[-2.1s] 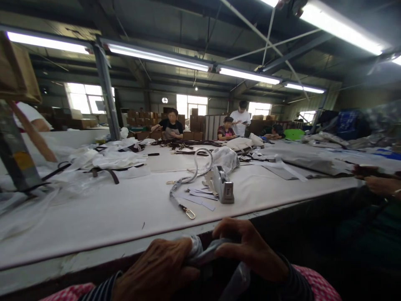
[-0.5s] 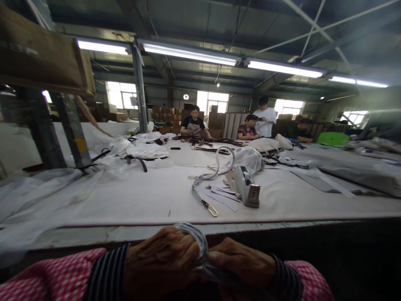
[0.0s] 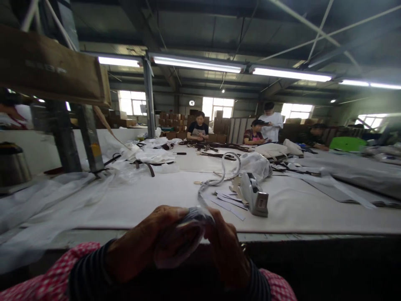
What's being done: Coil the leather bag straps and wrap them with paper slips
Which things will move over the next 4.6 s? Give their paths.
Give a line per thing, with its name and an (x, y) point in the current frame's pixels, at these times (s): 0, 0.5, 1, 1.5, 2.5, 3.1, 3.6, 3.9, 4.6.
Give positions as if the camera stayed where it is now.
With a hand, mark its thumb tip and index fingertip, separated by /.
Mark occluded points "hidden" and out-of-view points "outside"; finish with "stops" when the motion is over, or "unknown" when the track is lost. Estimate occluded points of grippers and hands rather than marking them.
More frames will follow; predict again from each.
plastic-sleeved leather strap with clasps: (183, 236) (164, 224) (159, 219) (156, 201) (170, 203) (170, 206) (186, 197) (194, 202) (195, 212)
left hand: (189, 211)/(189, 237) (161, 198)/(163, 215) (156, 197)/(159, 212) (159, 211)/(161, 205) (163, 213)/(168, 213) (169, 212)/(170, 210) (188, 188)/(188, 197) (193, 192)/(197, 197) (193, 201)/(199, 207)
right hand: (208, 229)/(200, 216) (173, 240)/(172, 218) (170, 226)/(161, 213) (165, 208)/(160, 201) (173, 213)/(171, 208) (212, 194)/(211, 194) (235, 214)/(235, 214) (237, 212)/(234, 213) (242, 211)/(240, 214)

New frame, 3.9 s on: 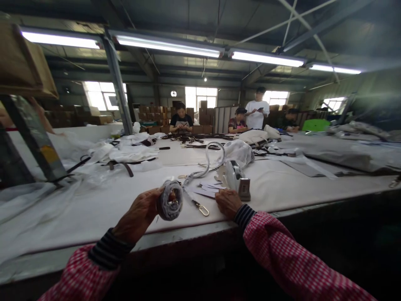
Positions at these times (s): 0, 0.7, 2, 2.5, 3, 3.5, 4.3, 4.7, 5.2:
plastic-sleeved leather strap with clasps: (170, 200) (171, 211) hidden (156, 209) (157, 206) (153, 214) (155, 208) stops
white paper slip: hidden (215, 195) (187, 214) (172, 218) hidden hidden hidden hidden hidden
left hand: (167, 189)/(174, 194) (168, 200)/(177, 204) unknown
right hand: (221, 201)/(218, 201) (226, 199)/(224, 202) (188, 222)/(189, 226) (180, 222)/(171, 209) (155, 231)/(157, 228) (162, 215)/(159, 220) (158, 211)/(159, 213) (159, 210)/(157, 214) (159, 221)/(153, 220)

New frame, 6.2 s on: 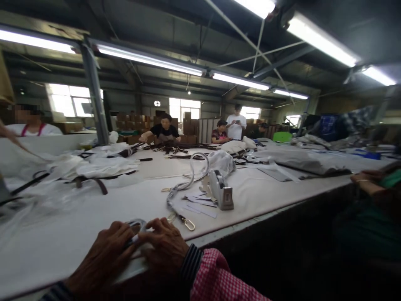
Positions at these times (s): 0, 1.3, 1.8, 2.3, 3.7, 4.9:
plastic-sleeved leather strap with clasps: (136, 232) (175, 201) (168, 201) (176, 222) (174, 252) hidden
white paper slip: hidden (177, 201) (170, 201) (179, 221) (175, 248) hidden
left hand: (136, 242)/(137, 240) (178, 205)/(175, 206) (172, 204)/(170, 206) (177, 228)/(175, 232) (177, 253)/(169, 264) (94, 265)/(94, 257)
right hand: (144, 251)/(140, 235) (229, 187)/(233, 191) (229, 194)/(233, 201) (193, 222)/(198, 234) (185, 258)/(178, 248) (176, 216)/(176, 213)

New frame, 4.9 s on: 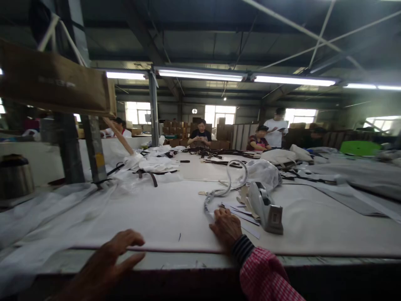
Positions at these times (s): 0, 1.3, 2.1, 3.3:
plastic-sleeved leather strap with clasps: (226, 189) (173, 162) (326, 228) (281, 251)
left hand: (154, 246)/(154, 239) (155, 176)/(155, 168) (372, 284)/outside (310, 263)/(312, 293)
right hand: (214, 222)/(215, 219) (216, 161)/(213, 159) outside/(385, 179) (314, 259)/(296, 249)

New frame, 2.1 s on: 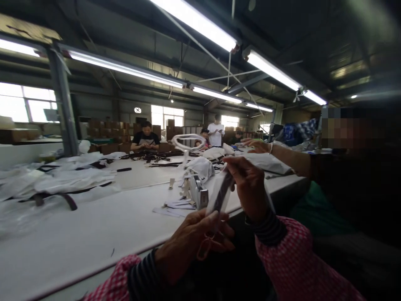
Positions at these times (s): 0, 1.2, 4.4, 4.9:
plastic-sleeved leather strap with clasps: (221, 194) (199, 218) (167, 231) (170, 285)
left hand: (216, 210)/(227, 221) (196, 214)/(200, 230) (164, 210)/(178, 216) unknown
right hand: (230, 163)/(224, 160) (206, 212)/(200, 212) (164, 290)/outside (187, 231)/(188, 242)

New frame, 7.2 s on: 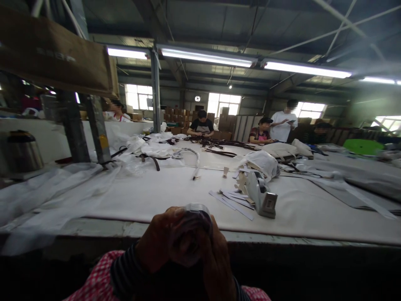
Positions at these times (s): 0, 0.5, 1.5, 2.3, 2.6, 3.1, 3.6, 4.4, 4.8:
plastic-sleeved leather strap with clasps: (190, 234) (183, 241) (179, 207) (185, 203) (187, 202) (204, 208) (212, 202) (211, 202) (204, 203)
white paper slip: hidden hidden hidden hidden hidden (233, 197) (229, 201) (226, 214) (206, 209)
left hand: (186, 208)/(191, 239) (182, 220)/(182, 238) (172, 214)/(178, 212) (183, 210)/(182, 211) (186, 209)/(182, 211) (203, 200)/(207, 203) (210, 192)/(214, 194) (212, 190)/(211, 200) (205, 210)/(203, 213)
right hand: (197, 249)/(195, 226) (196, 241)/(192, 227) (186, 213)/(187, 208) (202, 208)/(202, 202) (240, 210)/(240, 210) (243, 206)/(239, 206) (236, 212)/(240, 219) (232, 213)/(229, 203) (206, 219)/(203, 220)

